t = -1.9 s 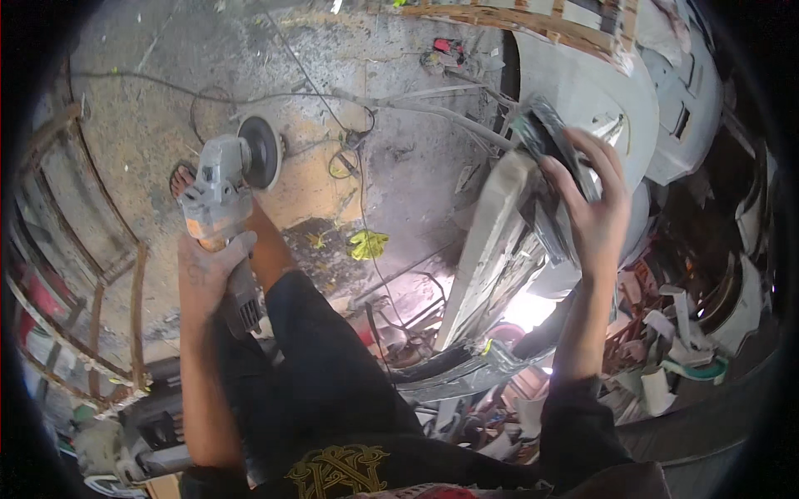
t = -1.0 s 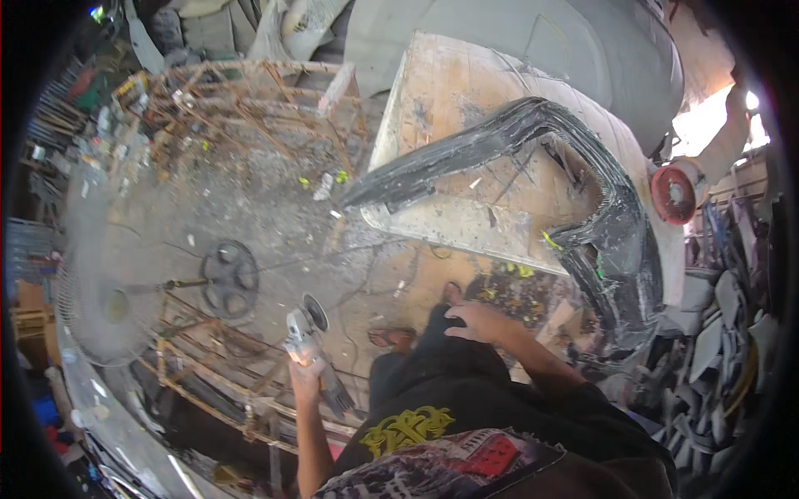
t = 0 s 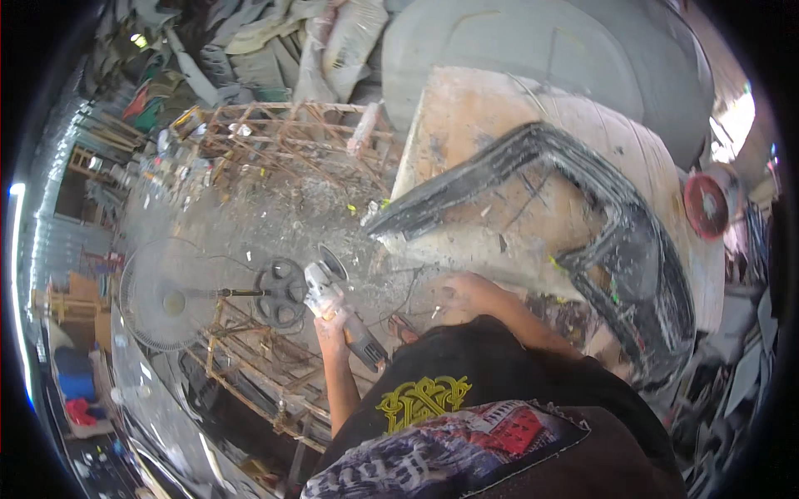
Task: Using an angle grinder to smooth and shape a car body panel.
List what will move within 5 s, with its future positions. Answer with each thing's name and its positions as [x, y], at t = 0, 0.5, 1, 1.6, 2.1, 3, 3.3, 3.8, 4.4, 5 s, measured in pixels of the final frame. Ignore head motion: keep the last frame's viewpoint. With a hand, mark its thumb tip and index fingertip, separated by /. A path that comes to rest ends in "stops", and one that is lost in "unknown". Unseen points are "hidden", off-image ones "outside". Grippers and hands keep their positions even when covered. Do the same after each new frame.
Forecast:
grey and orange corded angle grinder: [340, 314] [293, 287] [303, 285] [338, 330] [362, 320] [340, 330] [348, 337] [370, 333] [336, 291] [329, 246]
black sanded car bumper: [630, 243] [630, 243] [638, 246] [622, 232] [551, 163] [653, 242] [632, 198] [610, 190] [627, 205] [636, 248]
left hand: [348, 310]/[342, 297] [300, 280]/[300, 270] [301, 271]/[304, 265] [333, 315]/[326, 309] [362, 305]/[355, 299] [341, 320]/[339, 311] [352, 327]/[347, 321] [374, 317]/[366, 314] [339, 278]/[333, 272] [324, 234]/[327, 225]
right hand: [438, 304]/[441, 292] [554, 310]/[559, 306] [641, 213]/[649, 210] [614, 187]/[611, 200] [620, 191]/[622, 186] [665, 214]/[663, 207] [645, 177]/[638, 182] [628, 183]/[624, 187] [625, 159]/[626, 154] [341, 280]/[347, 270]

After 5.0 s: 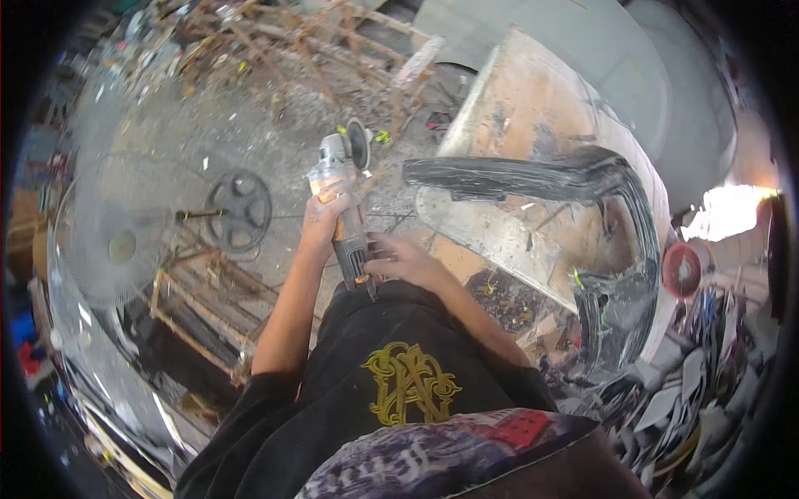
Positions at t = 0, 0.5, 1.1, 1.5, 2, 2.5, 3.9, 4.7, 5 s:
grey and orange corded angle grinder: [343, 206] [395, 183] [469, 220] [524, 270] [530, 272] [525, 239] [531, 232] stops
black sanded car bumper: [630, 281] [630, 281] [630, 281] [630, 281] [630, 281] [630, 281] [630, 281] [622, 309] [617, 296]
left hand: [354, 200]/[353, 183] [391, 174]/[401, 154] [450, 188]/[461, 174] [438, 278]/[439, 259] [313, 329]/[311, 323] [328, 291]/[328, 285] [386, 290]/[382, 287] [586, 244]/[577, 227] [588, 232]/[578, 224]
right hand: [368, 266]/[366, 245] [395, 280]/[403, 225] [461, 304]/[459, 257] [494, 307]/[502, 277] [511, 302]/[524, 278] [496, 260]/[520, 251] [464, 415]/[462, 411] [478, 415]/[473, 412] [565, 392]/[556, 388]

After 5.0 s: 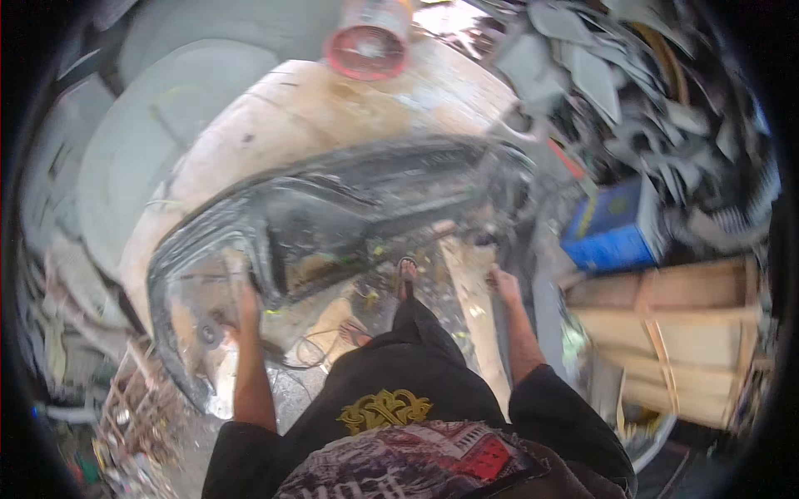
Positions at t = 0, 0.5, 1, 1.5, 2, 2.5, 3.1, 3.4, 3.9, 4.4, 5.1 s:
black sanded car bumper: [350, 200] [314, 221] [290, 205] [322, 227] [350, 217] [342, 169] [334, 182] [358, 168] [340, 164] [358, 169] [346, 169]
left hand: [243, 268]/[249, 261] [249, 271]/[264, 279] [237, 269]/[254, 278] [229, 282]/[249, 290] [205, 287]/[226, 289] [141, 318]/[153, 299] [187, 332]/[201, 316] [202, 290]/[221, 276] [214, 270]/[220, 271] [237, 267]/[248, 275] [257, 288]/[269, 298]
right hand: [494, 269]/[487, 276] [349, 149]/[342, 152] [320, 132]/[313, 139] [392, 123]/[383, 130] [476, 151]/[462, 155] [508, 130]/[480, 134] [477, 92]/[471, 70] [477, 79]/[471, 70] [472, 82]/[465, 72] [469, 94]/[464, 81] [342, 290]/[321, 272]

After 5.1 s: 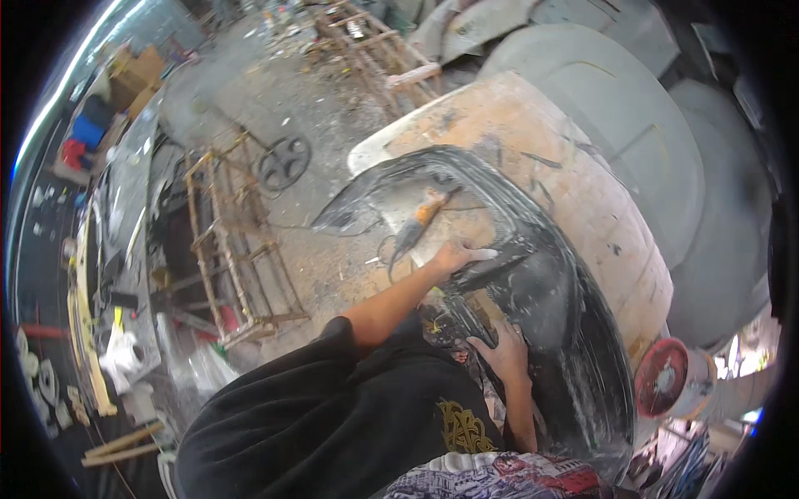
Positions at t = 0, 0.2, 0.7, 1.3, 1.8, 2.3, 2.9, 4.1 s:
grey and orange corded angle grinder: [424, 215] [424, 215] [424, 215] [424, 215] [424, 215] [424, 215] [424, 215] [317, 307]
black sanded car bumper: [568, 349] [574, 348] [556, 325] [555, 333] [569, 352] [527, 279] [549, 266] [546, 259]
left hand: [493, 256]/[479, 263] [505, 252]/[491, 258] [466, 188]/[467, 179] [454, 172]/[455, 177] [446, 154]/[446, 148] [453, 119]/[451, 121] [480, 127]/[477, 133] [336, 304]/[334, 295]
right hand: [472, 341]/[491, 321] [488, 340]/[501, 323] [541, 468]/[528, 460] [563, 479]/[549, 487] [592, 475]/[581, 474] [570, 471]/[586, 460] [584, 462]/[590, 463] [583, 429]/[589, 429]

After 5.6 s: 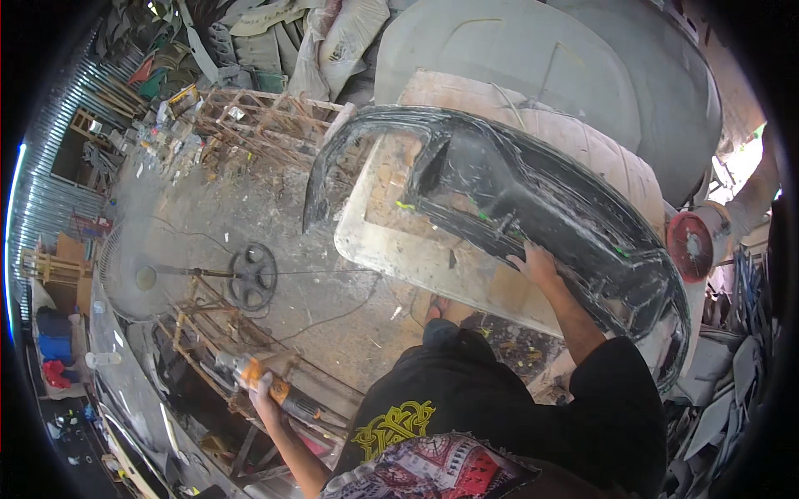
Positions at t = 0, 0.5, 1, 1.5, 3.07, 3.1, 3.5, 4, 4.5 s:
grey and orange corded angle grinder: [266, 384] [261, 330] [245, 270] [263, 276] [368, 225] [375, 228] [428, 236] [369, 269] [294, 207]
black sanded car bumper: [531, 212] [533, 214] [518, 205] [551, 285] [561, 370] [560, 369] [555, 365] [562, 344] [560, 321]
left hand: [265, 376]/[260, 367] [260, 328]/[261, 325] [260, 279]/[263, 272] [276, 279]/[283, 266] [371, 243]/[375, 242] [374, 244]/[379, 243] [415, 247]/[417, 247] [372, 280]/[374, 271] [310, 222]/[317, 211]
right hand: [510, 257]/[526, 245] [521, 261]/[533, 253] [520, 252]/[535, 247] [536, 326]/[551, 326] [539, 362]/[551, 370] [541, 362]/[553, 370] [526, 359]/[537, 364] [521, 387]/[530, 389] [447, 283]/[454, 278]

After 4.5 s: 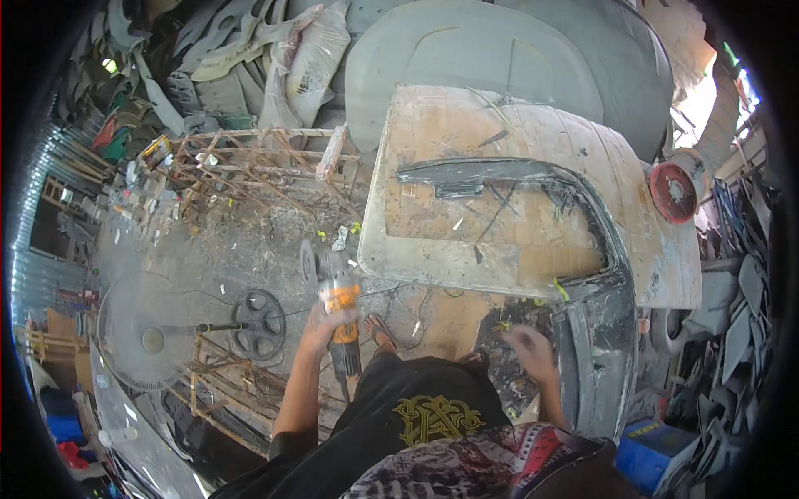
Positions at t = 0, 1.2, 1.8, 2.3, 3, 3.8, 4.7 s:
grey and orange corded angle grinder: [340, 309] [329, 182] [353, 128] [252, 129] [184, 283] [212, 151] [382, 118]
left hand: [353, 314]/[353, 295] [337, 185]/[337, 174] [356, 121]/[366, 123] [242, 112]/[262, 111] [161, 281]/[183, 253] [193, 142]/[215, 120] [389, 116]/[394, 114]
right hand: [507, 340]/[511, 332] [339, 258]/[346, 241] [334, 222]/[347, 220] [402, 347]/[405, 346] [470, 366]/[476, 370] [451, 325]/[458, 323] [340, 161]/[364, 164]

